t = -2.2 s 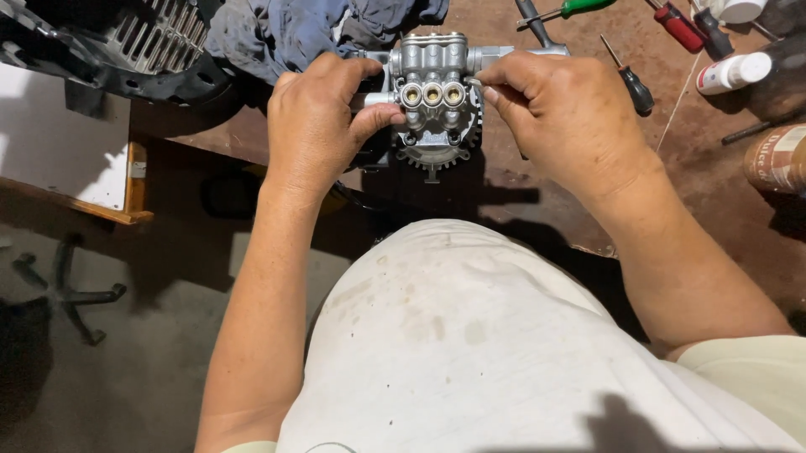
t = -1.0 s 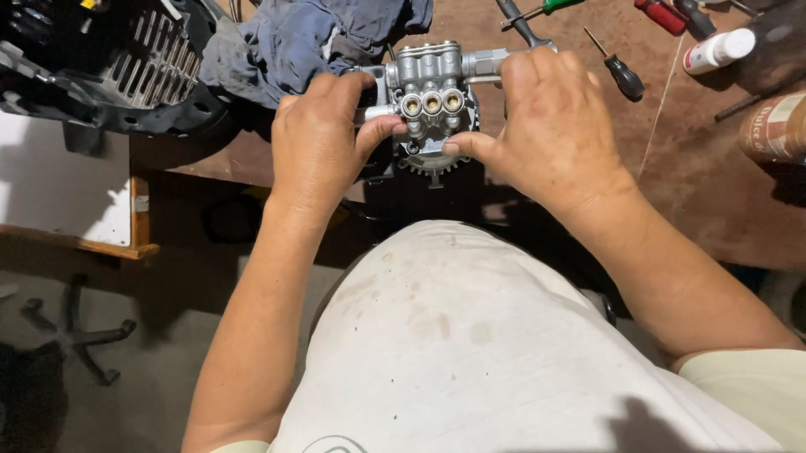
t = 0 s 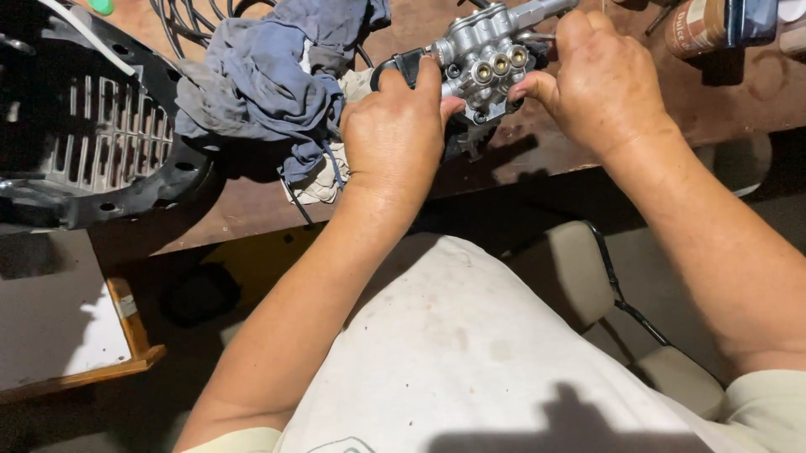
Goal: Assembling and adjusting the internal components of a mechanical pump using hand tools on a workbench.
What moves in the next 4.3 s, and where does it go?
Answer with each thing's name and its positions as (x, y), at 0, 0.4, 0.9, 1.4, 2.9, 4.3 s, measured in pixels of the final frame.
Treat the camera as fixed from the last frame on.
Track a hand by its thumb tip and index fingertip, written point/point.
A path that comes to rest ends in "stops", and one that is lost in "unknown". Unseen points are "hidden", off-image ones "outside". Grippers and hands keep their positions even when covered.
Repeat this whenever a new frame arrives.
metal pump and motor assembly: (479, 76) (480, 72) (476, 78) (488, 62) (470, 55) (456, 61)
silver hex key: (542, 38) (544, 45) outside (520, 73) outside (475, 88)
left hand: (462, 108)/(422, 63) (465, 102)/(422, 68) (453, 104)/(422, 63) (485, 129)/(467, 109) (507, 158)/(473, 130) (391, 134)/(399, 120)
right hand: (506, 90)/(569, 47) (505, 84)/(565, 58) (561, 5)/(551, 19) (536, 93)/(516, 87) outside (482, 97)/(481, 91)

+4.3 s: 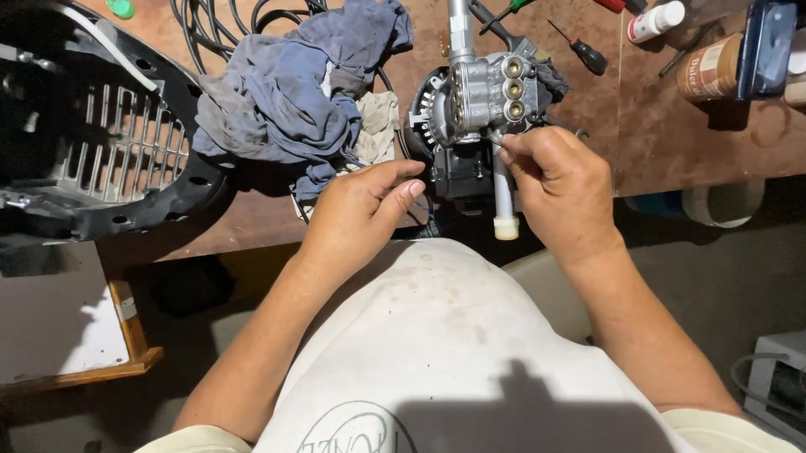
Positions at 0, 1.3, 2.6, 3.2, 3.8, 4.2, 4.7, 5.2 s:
silver hex key: (499, 141) (533, 160) (524, 147) (524, 134) (521, 125) (515, 127) (528, 124) (529, 131)
left hand: (414, 182)/(421, 165) (464, 158)/(470, 58) (464, 145)/(488, 42) (435, 144)/(440, 83) (428, 143)/(428, 88) (445, 144)/(448, 88) (463, 166)/(496, 34) unknown
right hand: (504, 149)/(505, 145) (495, 197)/(550, 205) (529, 155)/(536, 158) (525, 139)/(537, 129) (532, 117)/(545, 127) (527, 124)/(538, 121) (500, 128)/(561, 130) (512, 123)/(547, 149)

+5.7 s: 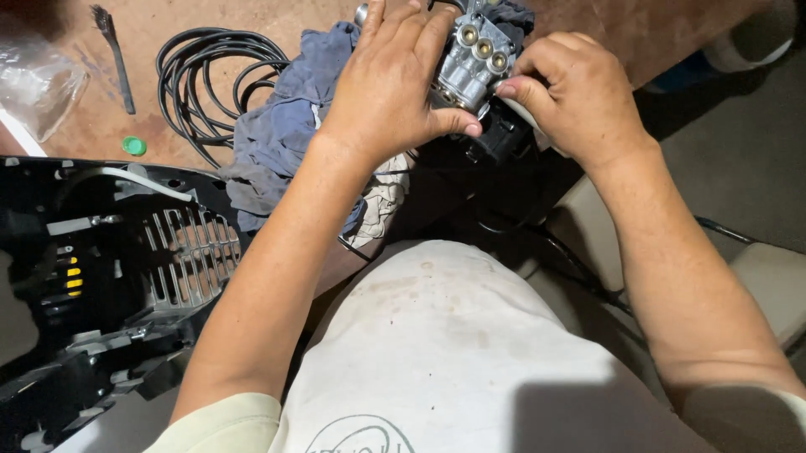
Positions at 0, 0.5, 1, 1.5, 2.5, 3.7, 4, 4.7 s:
metal pump and motor assembly: (471, 78) (495, 64) (494, 71) (489, 73) (505, 71) (460, 77) (459, 75) (457, 71)
silver hex key: (505, 82) (497, 85) (505, 38) (504, 37) (498, 42) (500, 38) (498, 8) (472, 3)
left hand: (489, 139)/(452, 12) (473, 11)/outside outside/(456, 14) outside/(446, 5) (488, 20)/(470, 18) (614, 125)/(567, 139) stops
right hand: (498, 83)/(518, 80) (497, 80)/(510, 81) (510, 29)/(504, 20) (514, 25)/(502, 28) (498, 37)/(523, 9) (504, 44)/(505, 28) (499, 3)/outside outside

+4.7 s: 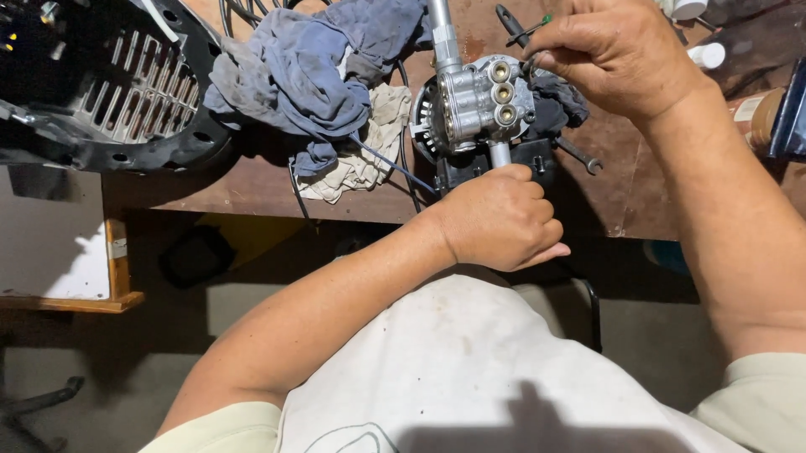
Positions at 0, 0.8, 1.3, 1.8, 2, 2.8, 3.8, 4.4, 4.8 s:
silver hex key: (530, 63) (528, 71) (524, 75) (534, 74) (538, 74) (552, 91) (505, 56) (499, 64) (495, 72)
left hand: (572, 249)/(530, 236) (574, 244)/(530, 234) (575, 243)/(531, 235) (571, 243)/(529, 237) (548, 237)/(530, 244) (494, 255)/(470, 244) (509, 193)/(502, 177) (491, 179)/(477, 168) (491, 177)/(474, 169)
right hand: (535, 58)/(529, 51) (525, 72)/(580, 75) (530, 70)/(566, 96) (537, 66)/(564, 86) (540, 70)/(558, 92) (560, 91)/(568, 139) (517, 64)/(504, 48) (511, 48)/(494, 54) (500, 63)/(494, 64)

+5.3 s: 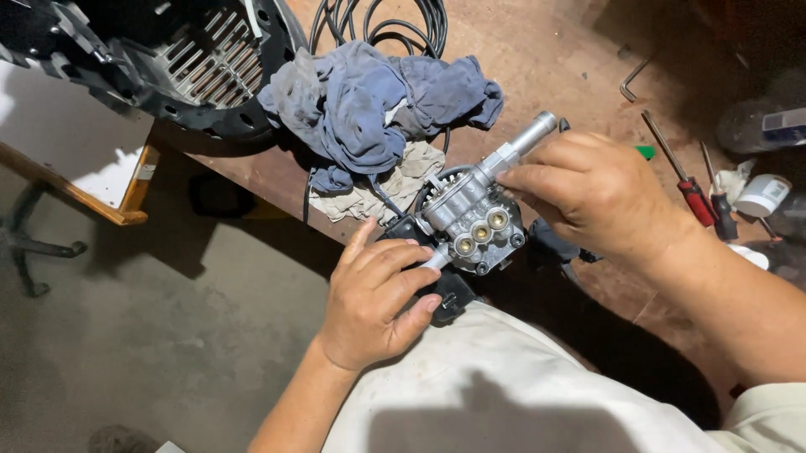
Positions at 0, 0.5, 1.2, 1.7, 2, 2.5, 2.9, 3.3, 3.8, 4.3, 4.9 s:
metal pump and motor assembly: (466, 226) (465, 226) (461, 228) (474, 204) (480, 205) (484, 203) (481, 206) (474, 212) (475, 214) (456, 220) (460, 221)
silver hex key: (501, 187) (499, 197) (510, 177) (529, 152) (540, 158) (547, 161) (587, 125) (608, 251) (533, 306) (504, 296) (527, 229)
left hand: (436, 296)/(433, 278) (435, 296)/(433, 279) (450, 288)/(443, 265) (450, 257)/(445, 221) (454, 255)/(446, 229) (457, 254)/(453, 224) (454, 258)/(453, 224) (438, 261)/(449, 234) (438, 270)/(450, 229) (424, 270)/(415, 225) (422, 273)/(406, 230)
right hand: (508, 191)/(501, 175) (510, 203)/(500, 189) (503, 184)/(510, 185) (546, 157)/(568, 177) (552, 158)/(561, 172) (554, 155)/(564, 176) (608, 117)/(598, 129) (632, 262)/(612, 270) (545, 319)/(537, 319) (516, 310)/(519, 302) (538, 232)/(539, 218)

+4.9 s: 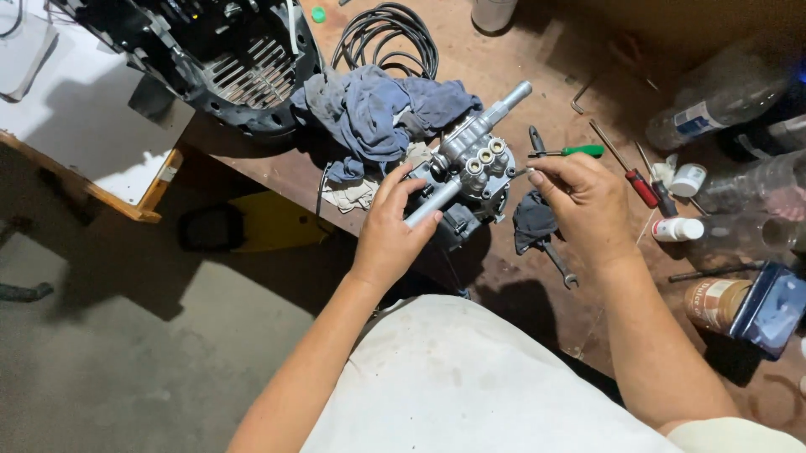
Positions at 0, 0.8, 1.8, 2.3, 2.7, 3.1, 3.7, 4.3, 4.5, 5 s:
metal pump and motor assembly: (470, 170) (469, 168) (474, 162) (477, 158) (479, 159) (484, 155) (472, 165) (452, 192) stops
silver hex key: (521, 172) (518, 159) (519, 165) (521, 159) (518, 165) (521, 163) (522, 158) (466, 129) (479, 127) (497, 123)
left hand: (440, 216)/(426, 183) (439, 213)/(426, 184) (444, 205)/(417, 211) (458, 196)/(423, 205) (457, 195)/(423, 203) (460, 192)/(423, 200) (418, 222)/(396, 211) (276, 308)/(271, 317) (264, 323)/(262, 332) (233, 325)/(230, 332)
right hand: (530, 173)/(530, 162) (521, 159)/(513, 152) (518, 164)/(533, 158) (520, 161)/(541, 152) (514, 159)/(539, 156) (518, 160)/(541, 157) (522, 153)/(541, 157) (475, 125)/(487, 137) (484, 119)/(492, 131) (501, 115)/(509, 126)

